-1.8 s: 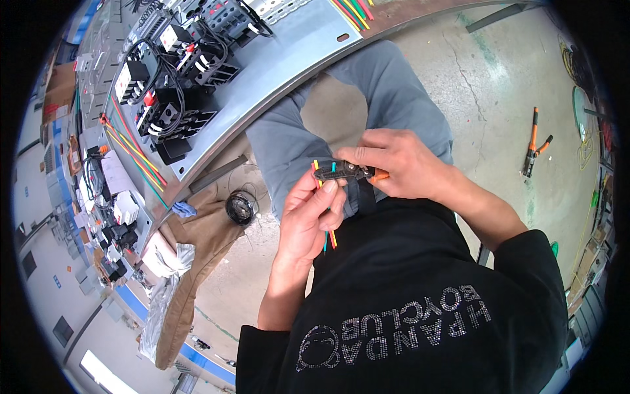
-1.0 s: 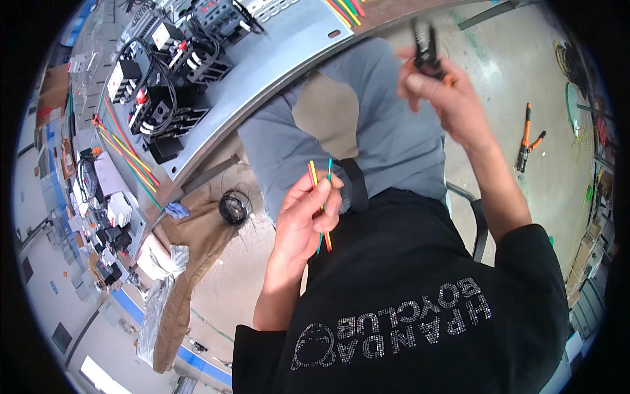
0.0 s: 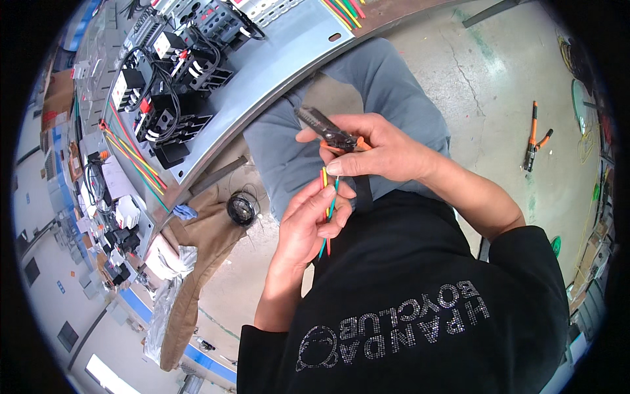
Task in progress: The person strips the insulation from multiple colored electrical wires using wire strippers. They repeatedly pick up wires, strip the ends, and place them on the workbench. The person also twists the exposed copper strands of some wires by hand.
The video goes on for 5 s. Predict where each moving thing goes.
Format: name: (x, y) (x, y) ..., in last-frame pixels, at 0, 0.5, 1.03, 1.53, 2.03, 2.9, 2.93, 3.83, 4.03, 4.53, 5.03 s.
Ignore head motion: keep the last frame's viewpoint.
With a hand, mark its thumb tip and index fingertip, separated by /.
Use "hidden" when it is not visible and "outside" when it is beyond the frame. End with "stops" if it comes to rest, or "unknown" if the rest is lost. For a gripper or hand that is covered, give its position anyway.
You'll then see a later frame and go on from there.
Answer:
black wire stripper with orange handles: (341, 140) (346, 148) (357, 134) (352, 169) (353, 170) (351, 169) (351, 169) (367, 126) (352, 148) (353, 167) (354, 169)
bunch of short red, yellow and green wires: (329, 209) (329, 201) (327, 199) (317, 202) stops
left hand: (326, 185)/(350, 191) (344, 189)/(352, 181) (329, 181)/(346, 178) (318, 178)/(328, 169) (319, 180)/(328, 170) (324, 179)/(330, 171) (324, 179)/(330, 170) (318, 176)/(335, 171) (316, 176)/(332, 170) (322, 179)/(330, 168) (324, 179)/(332, 173)
right hand: (330, 171)/(300, 142) (340, 167)/(314, 139) (351, 162)/(326, 131) (366, 175)/(330, 150) (365, 177)/(332, 153) (366, 175)/(334, 153) (366, 174)/(334, 152) (359, 150)/(341, 127) (353, 166)/(327, 139) (363, 173)/(333, 150) (366, 176)/(334, 155)

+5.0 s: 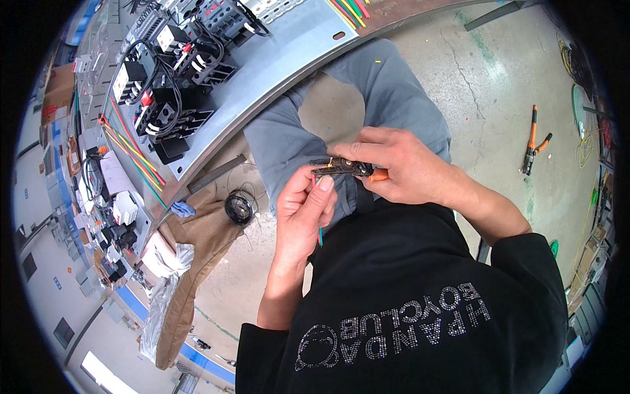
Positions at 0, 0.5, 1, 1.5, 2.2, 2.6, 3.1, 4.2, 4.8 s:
black wire stripper with orange handles: (356, 168) (355, 169) (358, 119) (350, 136) (355, 146) (355, 173) (356, 177) (434, 53) (354, 173)
bunch of short red, yellow and green wires: (321, 202) (322, 205) (330, 206) (331, 207) (327, 201) (321, 205) (323, 207) (324, 208) (311, 179)
left hand: (326, 177)/(333, 171) (327, 179)/(337, 174) (333, 179)/(349, 174) (329, 182)/(345, 172) (328, 181)/(333, 173) (317, 185)/(324, 171) (318, 186)/(325, 170) (321, 182)/(336, 181) (293, 159)/(293, 145)
right hand: (368, 176)/(336, 153) (369, 171)/(338, 151) (350, 143)/(330, 119) (342, 162)/(318, 134) (346, 170)/(320, 136) (366, 180)/(327, 154) (366, 183)/(329, 158) (407, 81)/(395, 58) (343, 196)/(337, 156)

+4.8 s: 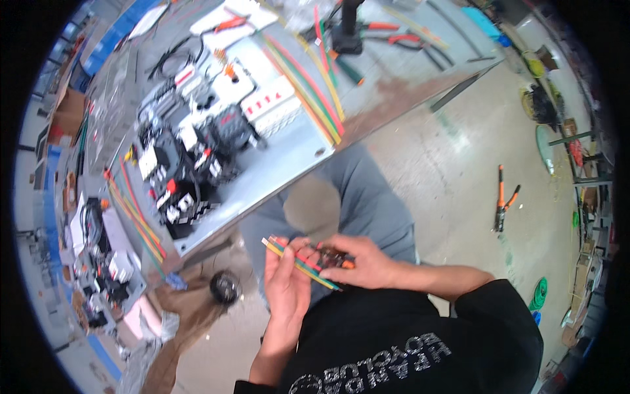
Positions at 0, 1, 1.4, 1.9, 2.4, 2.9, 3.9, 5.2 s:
black wire stripper with orange handles: (334, 259) (347, 235) (396, 166) (396, 92) (396, 136) (348, 108) (306, 88) (328, 102)
bunch of short red, yellow and green wires: (300, 264) (307, 225) (359, 147) (387, 82) (382, 81) stops
bunch of long yellow, red and green wires: (305, 102) (305, 102) (305, 102) (305, 102) (305, 102) (305, 102) (297, 81) (317, 105)
pair of long red and green wires: (306, 84) (306, 84) (306, 84) (306, 84) (306, 84) (306, 84) (283, 50) (304, 64)
left hand: (286, 247)/(286, 237) (298, 211)/(300, 201) (352, 176)/(355, 153) (339, 214)/(344, 201) (341, 152)/(339, 132) (337, 149)/(326, 120) (362, 175)/(355, 172) (353, 139)/(364, 149)
right hand: (325, 277)/(321, 246) (332, 249)/(337, 238) (375, 174)/(375, 168) (395, 98)/(397, 85) (383, 145)/(385, 124) (346, 119)/(344, 99) (314, 98)/(315, 85) (342, 116)/(326, 86)

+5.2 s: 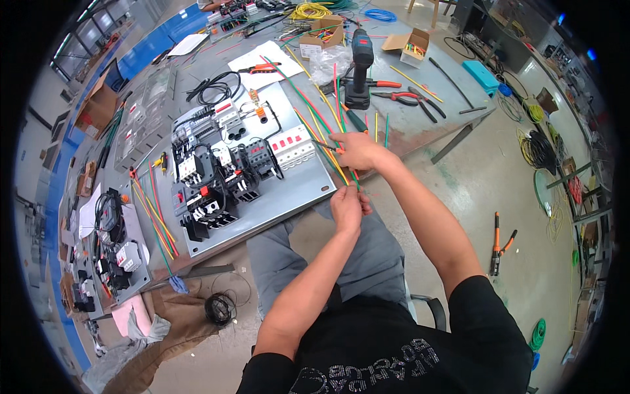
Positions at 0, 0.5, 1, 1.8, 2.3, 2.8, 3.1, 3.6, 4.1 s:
black wire stripper with orange handles: (334, 149) (354, 158) (352, 119) (347, 140) (360, 144) (341, 205) (345, 214) (336, 234) (339, 222)
bunch of long yellow, red and green wires: (325, 150) (343, 147) (342, 82) (338, 100) (297, 118) (221, 216) (230, 233) (250, 251) (251, 240)
left hand: (352, 181)/(361, 190) (361, 210)/(369, 223) (346, 166)/(338, 170) (337, 156)/(336, 157) (340, 163)/(340, 166) (308, 215)/(316, 208) (308, 226)/(317, 219) (302, 242)/(313, 237) (317, 246)/(309, 240)
right hand: (344, 161)/(333, 136) (345, 170)/(345, 171) (340, 131)/(340, 124) (337, 144)/(336, 127) (346, 151)/(345, 123) (329, 218)/(321, 202) (328, 224)/(325, 213) (323, 243)/(322, 236) (328, 233)/(324, 225)

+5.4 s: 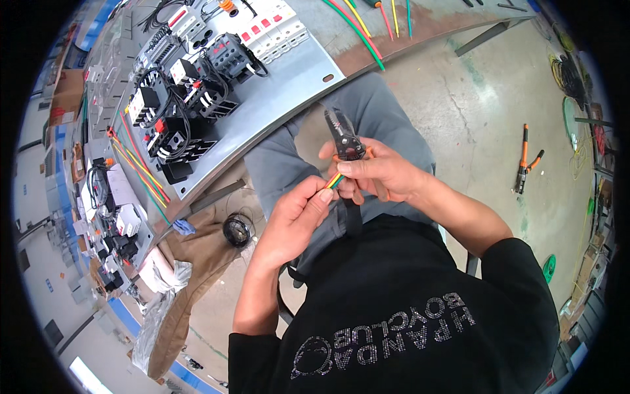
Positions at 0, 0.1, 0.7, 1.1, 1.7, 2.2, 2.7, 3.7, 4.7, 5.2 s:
black wire stripper with orange handles: (348, 147) (350, 145) (351, 151) (350, 159) (337, 188) stops
bunch of long yellow, red and green wires: (324, 191) (322, 191) (307, 253) (301, 246) stops
left hand: (330, 191)/(339, 198) (328, 191)/(336, 198) (322, 188)/(332, 190) (311, 188)/(321, 180) (299, 193)/(309, 183) (303, 196)/(308, 181) (298, 193)/(308, 181) (304, 191)/(309, 176) stops
right hand: (341, 163)/(322, 156) (340, 163)/(322, 153) (334, 171)/(321, 148) (337, 181)/(322, 155) (346, 194)/(319, 167) (345, 194)/(321, 166) (343, 197)/(319, 169) (341, 194)/(322, 165) stops

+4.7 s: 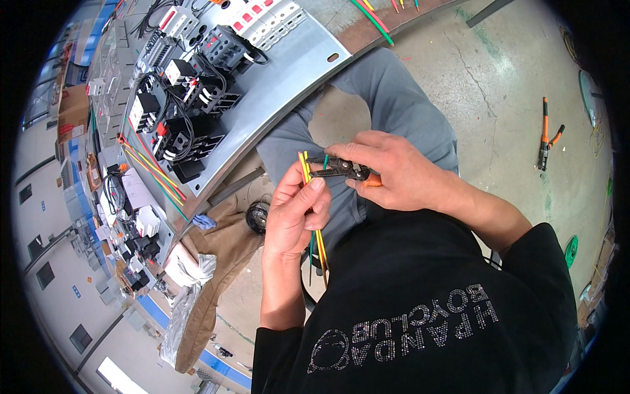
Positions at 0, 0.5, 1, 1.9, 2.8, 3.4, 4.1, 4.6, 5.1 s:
black wire stripper with orange handles: (353, 170) (355, 172) (355, 172) (354, 174) (394, 91) (336, 117) (346, 127) (355, 169) (356, 172)
left hand: (316, 179)/(320, 168) (316, 179)/(320, 165) (315, 179)/(320, 172) (316, 179)/(321, 169) (316, 181)/(327, 181) (323, 181)/(339, 183) (330, 176)/(344, 171) (317, 183)/(323, 169) (321, 182)/(323, 171)
right hand: (354, 182)/(333, 153) (354, 184)/(332, 155) (353, 186)/(329, 155) (355, 184)/(329, 153) (381, 116)/(370, 88) (326, 150)/(304, 125) (333, 154)/(313, 133) (363, 176)/(330, 151) (362, 180)/(331, 152)

